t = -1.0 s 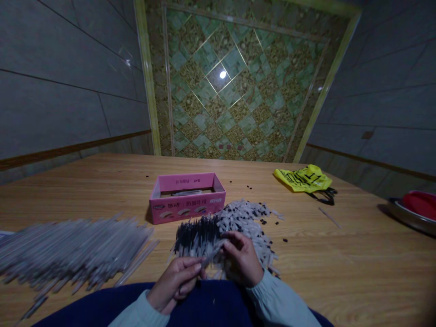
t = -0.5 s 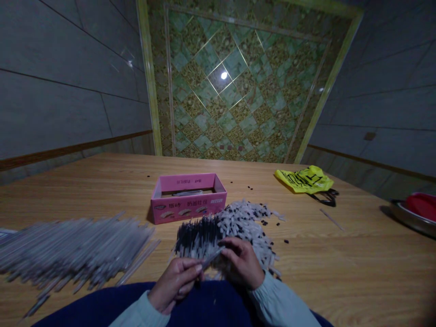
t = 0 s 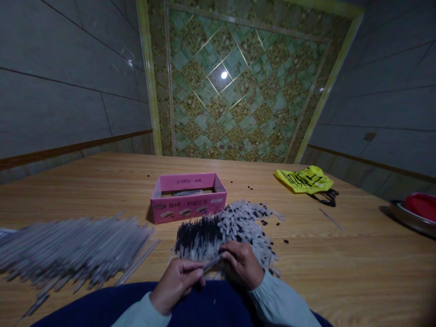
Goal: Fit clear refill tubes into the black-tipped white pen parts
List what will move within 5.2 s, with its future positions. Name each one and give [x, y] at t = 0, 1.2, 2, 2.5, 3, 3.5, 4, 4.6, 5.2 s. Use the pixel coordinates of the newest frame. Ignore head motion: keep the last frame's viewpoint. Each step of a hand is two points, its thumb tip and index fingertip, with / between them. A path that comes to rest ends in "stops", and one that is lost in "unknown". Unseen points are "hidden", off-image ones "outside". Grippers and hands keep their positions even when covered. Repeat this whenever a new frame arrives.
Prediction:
translucent pen barrel: [208, 265] [212, 232] [196, 192] hidden hidden hidden hidden hidden hidden
translucent pen barrel: hidden hidden hidden [163, 237] [189, 247] [196, 255] [195, 254] [175, 247] [179, 248]
thin black pen refill: hidden hidden hidden hidden hidden hidden hidden [213, 245] [228, 236]
black-tipped translucent pen cap: [221, 257] [229, 232] hidden hidden hidden hidden hidden hidden hidden
left hand: [206, 269]/[206, 281] [168, 243]/[170, 237] [158, 254]/[161, 252] [161, 245]/[166, 240] [193, 251]/[194, 244] [201, 260]/[203, 253] [201, 258]/[202, 252] [181, 245]/[179, 243] [177, 254]/[191, 240]
right hand: [222, 253]/[217, 254] [234, 228]/[232, 229] [210, 196]/[207, 189] [231, 232]/[226, 228] [233, 252]/[233, 252] [228, 251]/[228, 251] [212, 261]/[211, 261] [238, 243]/[236, 241] [249, 233]/[248, 232]

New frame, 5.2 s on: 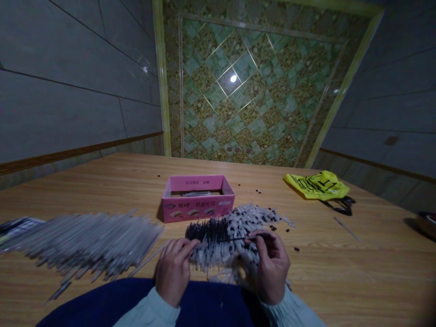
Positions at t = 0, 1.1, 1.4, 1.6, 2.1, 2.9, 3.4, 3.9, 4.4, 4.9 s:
translucent pen barrel: [187, 247] [189, 242] [197, 243] [201, 251] [193, 248] [197, 251] [197, 254] [196, 253] [180, 237] [189, 241]
small translucent pen tip: hidden hidden hidden [235, 243] [226, 254] [222, 259] [220, 261] [219, 260] [183, 224] [197, 229]
left hand: [186, 254]/[199, 241] [194, 246]/[197, 237] [198, 251]/[202, 240] [205, 257]/[208, 247] [198, 248]/[190, 243] [200, 247]/[193, 247] [202, 250]/[191, 251] [203, 251]/[193, 249] [186, 242]/[185, 233] [193, 248]/[193, 236]
right hand: [259, 237]/[257, 236] [245, 268]/[234, 271] [235, 257]/[231, 251] [236, 244]/[235, 235] [226, 255]/[229, 251] [219, 261]/[223, 257] [222, 266]/[216, 262] [219, 256]/[217, 265] [252, 248]/[247, 247] [244, 256]/[241, 256]

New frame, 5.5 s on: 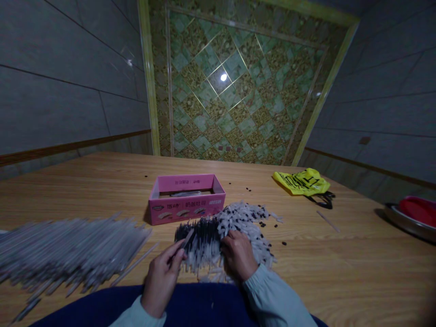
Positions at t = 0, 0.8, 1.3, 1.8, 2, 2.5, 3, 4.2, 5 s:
translucent pen barrel: [183, 244] [193, 258] [199, 261] [202, 260] [203, 260] [201, 259] [202, 261] [187, 193] hidden
black-tipped translucent pen cap: hidden [219, 243] [213, 253] [214, 255] [215, 256] [213, 255] [215, 257] hidden hidden
left hand: [183, 250]/[185, 240] [194, 260]/[200, 250] [193, 263]/[202, 254] [190, 266]/[204, 256] [189, 267]/[205, 257] [188, 267]/[203, 258] [189, 267]/[205, 257] [138, 263]/[148, 251] [170, 248]/[173, 245]
right hand: [224, 248]/[224, 249] [218, 247]/[219, 243] [217, 251]/[213, 250] [216, 250]/[218, 261] [217, 247]/[219, 263] [215, 252]/[216, 261] [215, 251]/[217, 264] [207, 182]/[206, 182] [223, 256]/[208, 245]

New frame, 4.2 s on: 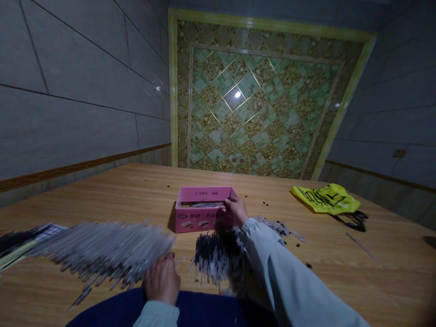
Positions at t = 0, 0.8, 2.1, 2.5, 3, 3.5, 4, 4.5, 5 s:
translucent pen barrel: hidden [195, 260] [194, 261] [207, 259] [208, 262] [208, 263] [205, 262] [187, 253] [193, 256]
thin black pen refill: hidden hidden hidden [249, 245] [249, 250] [250, 247] [235, 253] [231, 259] [231, 259]
left hand: [166, 267]/[173, 258] [194, 257]/[197, 253] [196, 253]/[200, 248] [212, 258]/[211, 252] [211, 257]/[212, 253] [214, 258]/[210, 256] [213, 259]/[206, 255] [186, 251]/[187, 251] [191, 252]/[194, 252]
right hand: [227, 195]/[226, 194] [244, 271]/[230, 257] [247, 264]/[236, 258] [262, 250]/[256, 245] [261, 258]/[261, 261] [263, 249]/[261, 248] [256, 252]/[256, 259] [255, 258]/[256, 266] [253, 261]/[253, 266]

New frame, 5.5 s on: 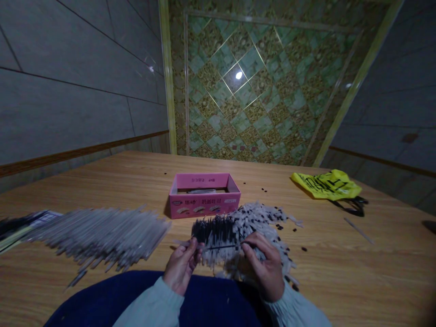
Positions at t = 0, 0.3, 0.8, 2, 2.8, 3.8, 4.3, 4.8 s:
translucent pen barrel: [189, 246] [189, 245] [206, 249] [185, 240] [192, 242] [200, 247] stops
left hand: [197, 242]/[197, 242] [193, 242]/[196, 240] [202, 246]/[202, 242] [186, 241]/[186, 236] [193, 243]/[193, 238] [209, 246]/[206, 245] stops
right hand: [246, 246]/[243, 248] [248, 246]/[244, 248] [235, 256]/[230, 250] [245, 248]/[241, 245] [235, 247]/[233, 244] [223, 259]/[227, 252] [226, 255]/[231, 254] [223, 261]/[226, 256]

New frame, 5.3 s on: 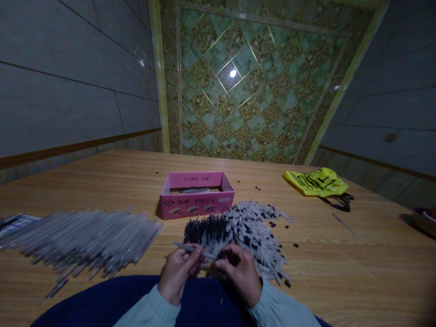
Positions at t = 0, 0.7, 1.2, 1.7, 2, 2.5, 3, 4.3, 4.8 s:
translucent pen barrel: [195, 252] [195, 252] [196, 252] [196, 251] [196, 251] [197, 249] [203, 247] [208, 259] [211, 260]
small translucent pen tip: [216, 258] [218, 257] [218, 259] [216, 260] [216, 260] [214, 263] [217, 233] hidden hidden
left hand: [204, 249]/[200, 248] [206, 250]/[204, 251] [205, 249]/[202, 249] [204, 249]/[201, 249] [205, 249]/[201, 249] [203, 248]/[202, 244] [202, 248]/[206, 244] [211, 255]/[208, 273] [213, 261]/[215, 261]
right hand: [217, 263]/[219, 260] [218, 255]/[220, 267] [220, 254]/[225, 271] [217, 259]/[223, 273] [217, 258]/[223, 273] [221, 251]/[222, 275] [239, 244]/[228, 236] [228, 244]/[228, 240] [227, 249]/[228, 247]

